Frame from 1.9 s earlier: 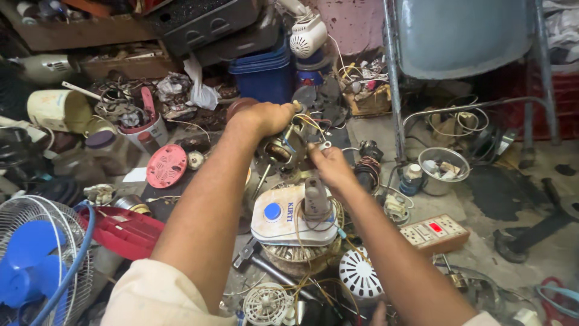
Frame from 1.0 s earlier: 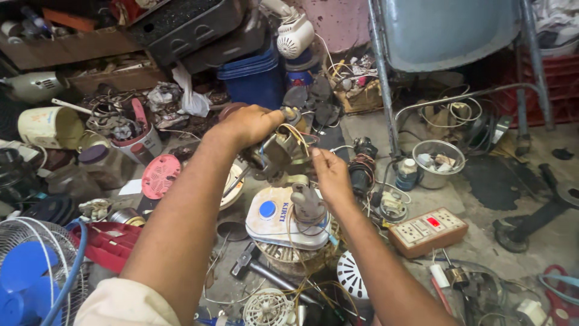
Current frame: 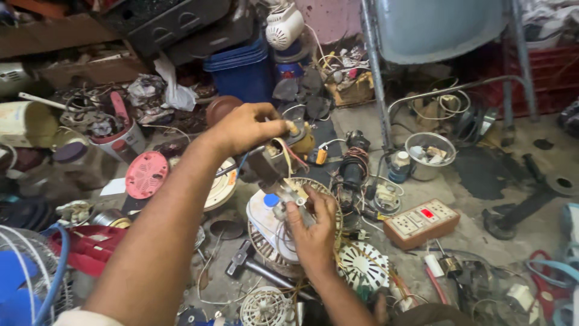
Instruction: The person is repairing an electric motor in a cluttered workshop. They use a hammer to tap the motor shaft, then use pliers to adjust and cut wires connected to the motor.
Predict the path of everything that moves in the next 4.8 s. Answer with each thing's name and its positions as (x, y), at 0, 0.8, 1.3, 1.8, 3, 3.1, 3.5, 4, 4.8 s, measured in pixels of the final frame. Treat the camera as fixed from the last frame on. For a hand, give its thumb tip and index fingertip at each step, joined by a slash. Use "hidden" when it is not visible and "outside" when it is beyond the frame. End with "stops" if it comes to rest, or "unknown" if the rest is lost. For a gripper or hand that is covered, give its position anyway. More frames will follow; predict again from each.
metal electric fan motor with shaft and gearbox: (276, 152) (278, 157) (283, 156) (283, 155) (279, 159) (276, 160) (292, 157) (278, 168) (264, 177)
left hand: (285, 128)/(278, 128) (280, 140)/(287, 139) (284, 135)/(284, 134) (284, 130)/(285, 130) (282, 134)/(287, 129) (284, 134)/(287, 128) (303, 178)/(298, 136) (290, 201)/(274, 159) (288, 218)/(265, 182)
right hand: (287, 205)/(303, 187) (312, 170)/(305, 159) (315, 163)/(306, 157) (319, 159)/(309, 153) (343, 181)/(337, 170) (390, 190)/(384, 178) (500, 320)/(497, 315) outside unknown

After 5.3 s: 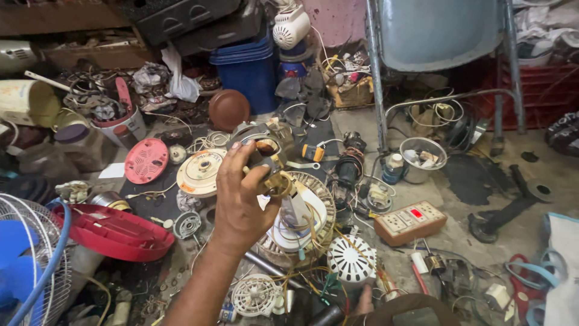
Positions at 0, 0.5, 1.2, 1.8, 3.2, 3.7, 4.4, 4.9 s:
metal electric fan motor with shaft and gearbox: (262, 158) (261, 155) (263, 156) (264, 156) (247, 159) (246, 149) stops
green-handled long-nose pliers: hidden hidden (328, 158) (378, 223) (357, 223) (366, 225) (360, 199) (393, 218)
left hand: (276, 193)/(263, 164) (295, 180)/(255, 173) (275, 187)/(261, 173) (294, 180)/(260, 172) (263, 208)/(202, 194) (281, 204)/(279, 180) (284, 191)/(292, 172) (295, 188)/(292, 171)

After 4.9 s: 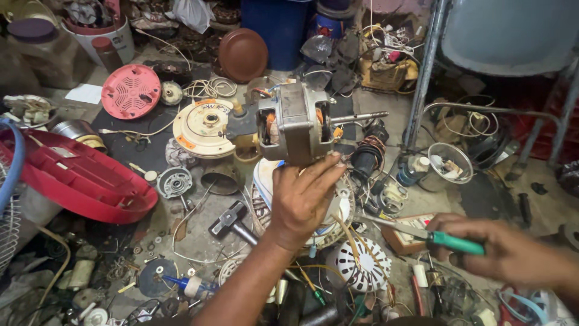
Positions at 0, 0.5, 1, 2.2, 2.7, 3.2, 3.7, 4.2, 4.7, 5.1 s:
metal electric fan motor with shaft and gearbox: (292, 122) (289, 117) (292, 120) (302, 115) (296, 117) (295, 119) (295, 117) (299, 118) (302, 116) (301, 114)
green-handled long-nose pliers: (429, 236) (392, 230) (384, 211) (382, 209) (383, 245) (365, 221) (362, 215) (360, 219) (361, 216) (399, 255)
left hand: (337, 183)/(344, 164) (354, 164)/(357, 136) (329, 186)/(343, 155) (354, 159)/(359, 146) (348, 160)/(352, 148) (354, 160)/(355, 145) (353, 162)/(357, 143) (353, 166)/(359, 148) (355, 163)/(361, 144) (353, 164)/(360, 143)
right hand: (453, 263)/(435, 249) (382, 269)/(377, 244) (369, 247)/(367, 229) (363, 250)/(364, 225) (383, 310)/(377, 272) (374, 290)/(380, 251) (361, 257)/(349, 238) (353, 238)/(339, 237) (339, 232)/(334, 235) (397, 294)/(358, 254)

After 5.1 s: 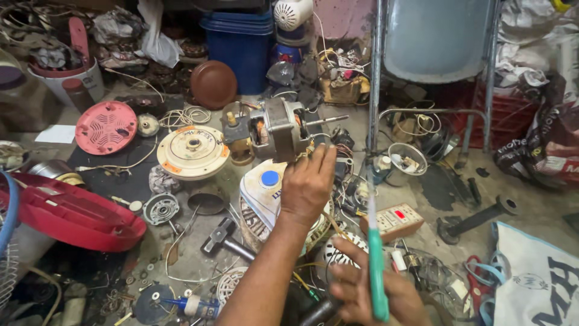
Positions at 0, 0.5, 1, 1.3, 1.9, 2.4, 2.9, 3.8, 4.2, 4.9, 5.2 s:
green-handled long-nose pliers: (374, 234) (409, 232) (380, 188) (370, 184) (386, 215) (376, 195) (379, 192) (374, 195) (372, 194) (376, 195) (385, 202)
left hand: (326, 166)/(329, 147) (330, 172)/(327, 155) (316, 183)/(325, 166) (310, 187)/(324, 168) (312, 182)/(323, 164) (302, 193)/(320, 164) (307, 186)/(319, 167) (308, 183)/(309, 154) (298, 192)/(313, 164) (309, 189)/(306, 164) (313, 201)/(313, 189)
right hand: (376, 265)/(341, 241) (411, 266)/(413, 256) (399, 194)/(394, 184) (389, 178)/(385, 179) (399, 233)/(383, 219) (405, 216)/(395, 217) (399, 206)/(396, 208) (400, 211)/(382, 215) (400, 210)/(390, 216) (405, 210)/(386, 215) (406, 217)/(388, 217)

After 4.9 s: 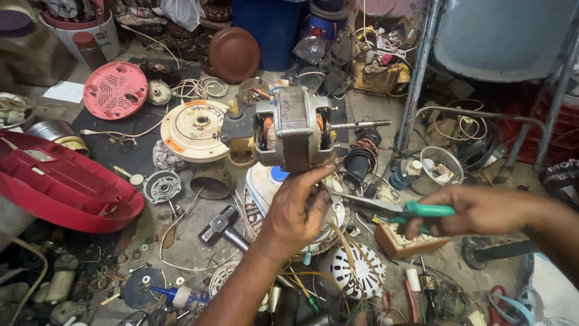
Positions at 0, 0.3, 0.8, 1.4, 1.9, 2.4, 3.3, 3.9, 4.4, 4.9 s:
metal electric fan motor with shaft and gearbox: (292, 128) (290, 128) (290, 128) (290, 128) (290, 128) (290, 128) (295, 124) (281, 124) (298, 119) (300, 119)
green-handled long-nose pliers: (404, 211) (412, 220) (373, 212) (375, 210) (374, 222) (383, 245) (385, 254) (386, 259) (379, 217) (385, 214)
left hand: (326, 197)/(326, 167) (329, 215)/(331, 202) (296, 218)/(303, 207) (299, 214)/(302, 204) (297, 215)/(300, 208) (306, 203)/(314, 181) (302, 147)/(308, 110) (359, 176)/(366, 161) (362, 176)/(371, 159) (361, 178)/(366, 167)
right hand: (438, 236)/(412, 236) (437, 243)/(414, 238) (399, 246)/(389, 242) (406, 246)/(391, 243) (404, 255)/(398, 258) (425, 276)/(395, 275) outside (376, 291)/(370, 275) (360, 240)/(361, 234) (371, 238)/(369, 235)

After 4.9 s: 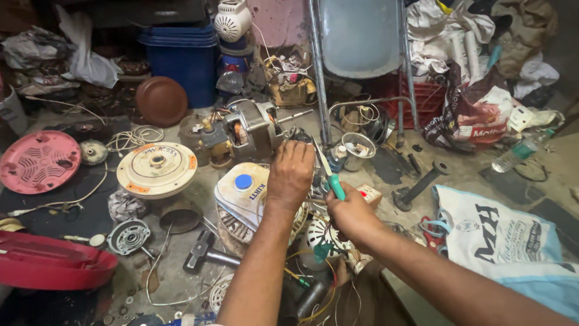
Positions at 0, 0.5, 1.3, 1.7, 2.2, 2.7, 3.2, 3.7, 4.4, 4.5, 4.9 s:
green-handled long-nose pliers: (332, 179) (347, 189) (352, 208) (322, 192) (316, 182) (320, 178) (316, 174) (317, 175) (315, 173) (316, 180) (308, 174)
left hand: (308, 158)/(309, 149) (305, 159)/(307, 142) (305, 160)/(298, 147) (304, 172)/(290, 141) (296, 180)/(289, 140) (290, 176)/(291, 139) (288, 175)/(290, 140) (292, 175)/(293, 140) (291, 142)/(300, 123) (306, 129)/(311, 121) (303, 139)/(308, 132)
right hand: (329, 200)/(327, 199) (345, 211)/(336, 204) (354, 233)/(344, 221) (321, 219)/(313, 210) (311, 198)/(308, 196) (315, 194)/(313, 193) (310, 192)/(310, 189) (315, 197)/(313, 191) (309, 188)/(309, 191) (307, 189)/(307, 194) (306, 193)/(303, 193)

